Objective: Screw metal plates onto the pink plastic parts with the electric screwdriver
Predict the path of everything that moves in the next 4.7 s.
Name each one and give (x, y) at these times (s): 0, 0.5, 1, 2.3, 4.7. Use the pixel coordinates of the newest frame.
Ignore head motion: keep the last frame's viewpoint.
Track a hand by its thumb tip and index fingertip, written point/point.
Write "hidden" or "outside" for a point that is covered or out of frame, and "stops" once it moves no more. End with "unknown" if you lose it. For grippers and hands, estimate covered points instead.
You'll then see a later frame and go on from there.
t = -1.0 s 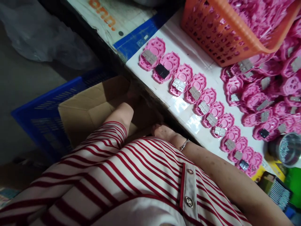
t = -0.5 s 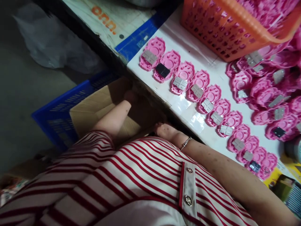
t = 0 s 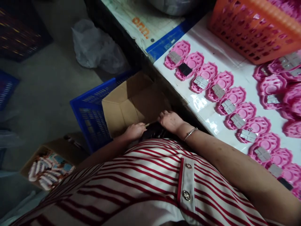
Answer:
small metal plate: hidden hidden hidden (296, 212) (275, 212)
pink plastic part: (300, 192) (300, 192) (300, 192) (300, 192) (282, 208)
left hand: (147, 132)/(146, 129) (126, 117)/(125, 114) (146, 122)/(145, 119) (294, 214)/(278, 205) (283, 217)/(272, 205)

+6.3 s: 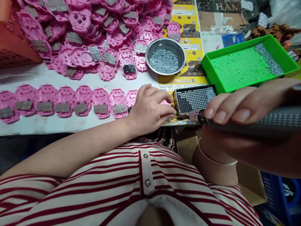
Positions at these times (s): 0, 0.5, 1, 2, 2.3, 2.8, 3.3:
gray electric screwdriver: hidden hidden hidden (215, 92) (216, 91) (218, 88) (219, 84)
left hand: (176, 112)/(175, 111) (168, 111)/(166, 113) (166, 112)/(166, 114) (164, 109)/(166, 115) (164, 109)/(166, 114) stops

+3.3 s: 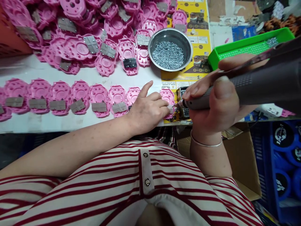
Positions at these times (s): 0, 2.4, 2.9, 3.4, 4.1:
gray electric screwdriver: (245, 88) hidden hidden hidden (247, 104)
left hand: (167, 108)/(166, 114) (169, 111)/(169, 115) (169, 115)/(169, 119) (164, 110)/(164, 112) (165, 112)/(165, 114)

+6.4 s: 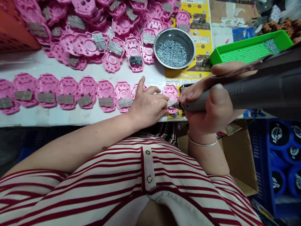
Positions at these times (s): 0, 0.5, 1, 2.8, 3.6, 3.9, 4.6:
right hand: (212, 92)/(220, 66) (205, 87)/(212, 65) (204, 86)/(210, 65) unknown

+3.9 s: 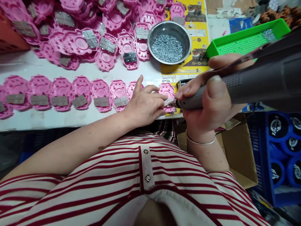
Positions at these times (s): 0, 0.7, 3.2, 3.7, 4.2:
gray electric screwdriver: (242, 86) (240, 85) (241, 96) (242, 94) hidden
right hand: (188, 80)/(194, 58) (204, 81)/(211, 62) (209, 86)/(212, 59) (219, 94)/(228, 68) unknown

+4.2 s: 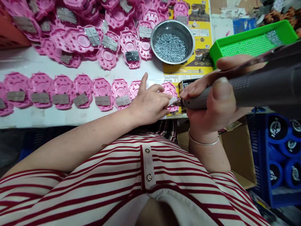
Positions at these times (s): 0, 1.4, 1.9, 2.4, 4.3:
gray electric screwdriver: hidden (244, 86) (242, 80) hidden (243, 69)
left hand: (167, 109)/(166, 111) (166, 108)/(166, 111) (167, 108)/(166, 109) (167, 107)/(166, 109) (170, 111)/(172, 101)

